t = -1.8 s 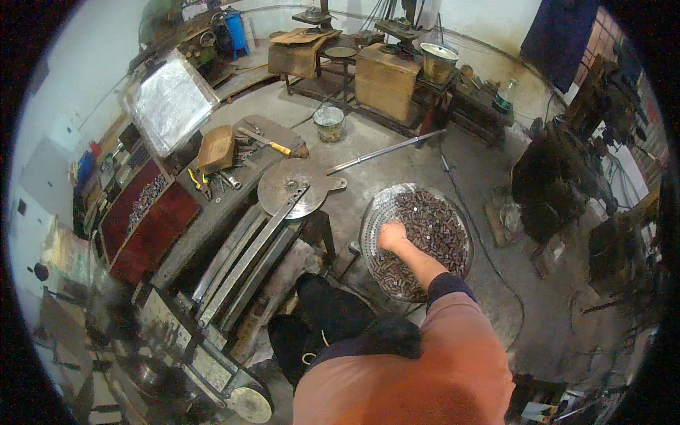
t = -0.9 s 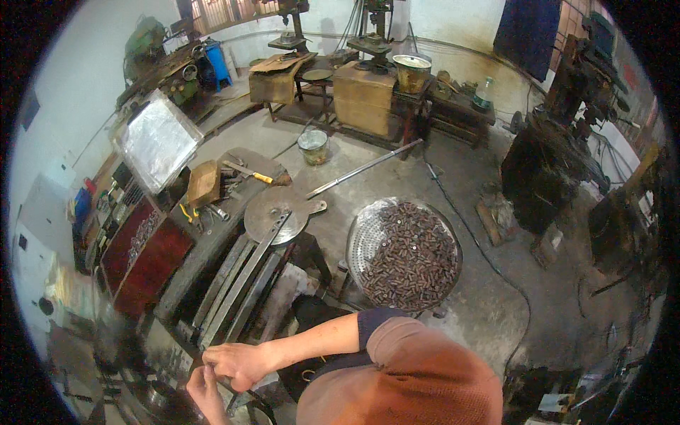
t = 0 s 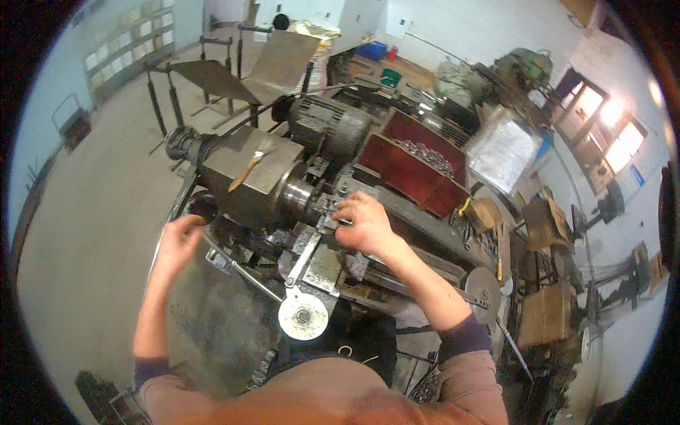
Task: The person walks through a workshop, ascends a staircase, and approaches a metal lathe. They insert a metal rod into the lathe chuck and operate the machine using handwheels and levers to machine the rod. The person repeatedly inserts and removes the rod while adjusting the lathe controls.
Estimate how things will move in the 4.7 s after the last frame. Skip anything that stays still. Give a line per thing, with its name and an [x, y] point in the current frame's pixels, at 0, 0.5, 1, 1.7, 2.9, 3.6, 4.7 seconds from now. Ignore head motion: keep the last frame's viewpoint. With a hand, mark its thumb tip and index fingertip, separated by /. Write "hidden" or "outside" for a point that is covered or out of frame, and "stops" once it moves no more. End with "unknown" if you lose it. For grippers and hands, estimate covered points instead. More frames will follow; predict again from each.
long steel chuck clamping lever: [173, 212] [163, 240] [158, 248] [125, 235] [137, 224] stops
steel lathe tool carriage: [327, 242] [327, 242] [327, 242] [327, 242] [344, 225] stops
left hand: [198, 233]/[198, 226] [160, 286]/[151, 281] [145, 291]/[142, 288] [110, 251]/[110, 250] [215, 253]/[214, 255] [201, 259]/[200, 252] [213, 235]/[212, 233]
right hand: [342, 231]/[336, 218] [325, 215]/[321, 208] [323, 214]/[318, 208] [326, 211]/[325, 207] [492, 316]/[491, 311] [504, 350]/[516, 343] [484, 388]/[485, 393]

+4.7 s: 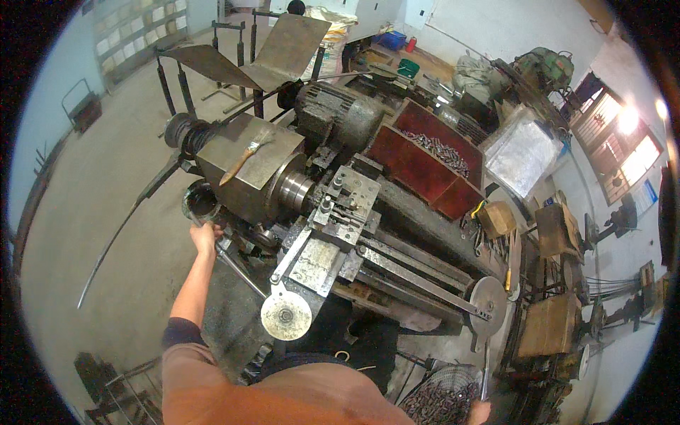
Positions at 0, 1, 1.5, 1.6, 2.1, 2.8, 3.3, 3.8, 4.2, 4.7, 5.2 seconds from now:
long steel chuck clamping lever: [130, 216] [130, 216] [130, 216] [130, 216] [130, 216] [130, 216] [130, 216] [130, 216] [130, 216] [120, 220] [146, 253]
steel lathe tool carriage: [342, 215] [341, 211] [334, 225] [337, 227] [339, 228] [336, 221] [339, 227] [339, 227] [349, 227] [326, 224] [326, 224]
left hand: [210, 222]/[209, 220] [205, 214]/[208, 216] [165, 277]/[158, 277] [163, 287]/[156, 286] [162, 282]/[158, 279] [162, 287]/[162, 287] [202, 245]/[194, 235] [218, 238]/[213, 239] [216, 242]/[213, 239] [152, 206]/[148, 197] [147, 262]/[140, 270]
right hand: [477, 401]/[477, 407] [494, 382]/[499, 385] [497, 380]/[500, 385] [491, 387]/[492, 393] [477, 398]/[477, 404] [507, 363]/[512, 366] [492, 364]/[506, 358] [483, 363]/[486, 360] [500, 312]/[502, 304] [340, 201]/[334, 188] [314, 197]/[316, 192]

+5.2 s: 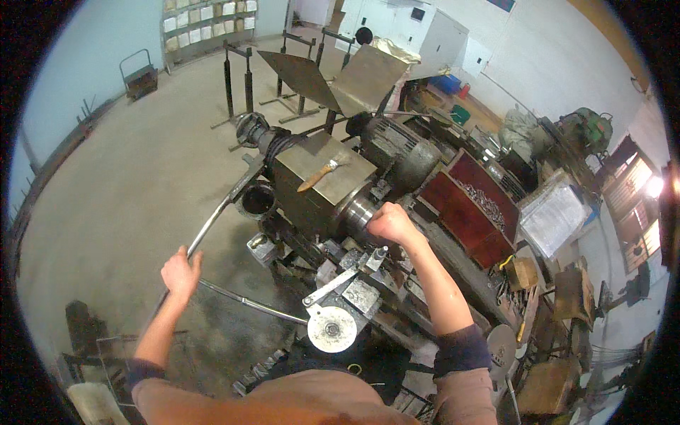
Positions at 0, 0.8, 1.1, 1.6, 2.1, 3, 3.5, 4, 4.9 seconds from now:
short metal rod workpiece: hidden [384, 252] [380, 257] [382, 230] hidden hidden hidden hidden hidden
long steel chuck clamping lever: [199, 240] [200, 244] [200, 244] [200, 244] [211, 214] [182, 187] [188, 191] stops
left hand: [192, 248]/[181, 254] [374, 245]/[384, 254] [378, 256]/[375, 261] [283, 210]/[282, 208] [182, 260]/[175, 257] [147, 206]/[148, 205] [235, 228]/[233, 223] [243, 241]/[245, 235] [196, 257]/[196, 257]
right hand: [375, 228]/[376, 223] [385, 284]/[382, 257] [381, 286]/[377, 267] [388, 236]/[383, 227] [371, 227]/[372, 224] [376, 230]/[377, 227] [427, 261]/[427, 246] [503, 369]/[506, 363] [479, 423]/[480, 424]

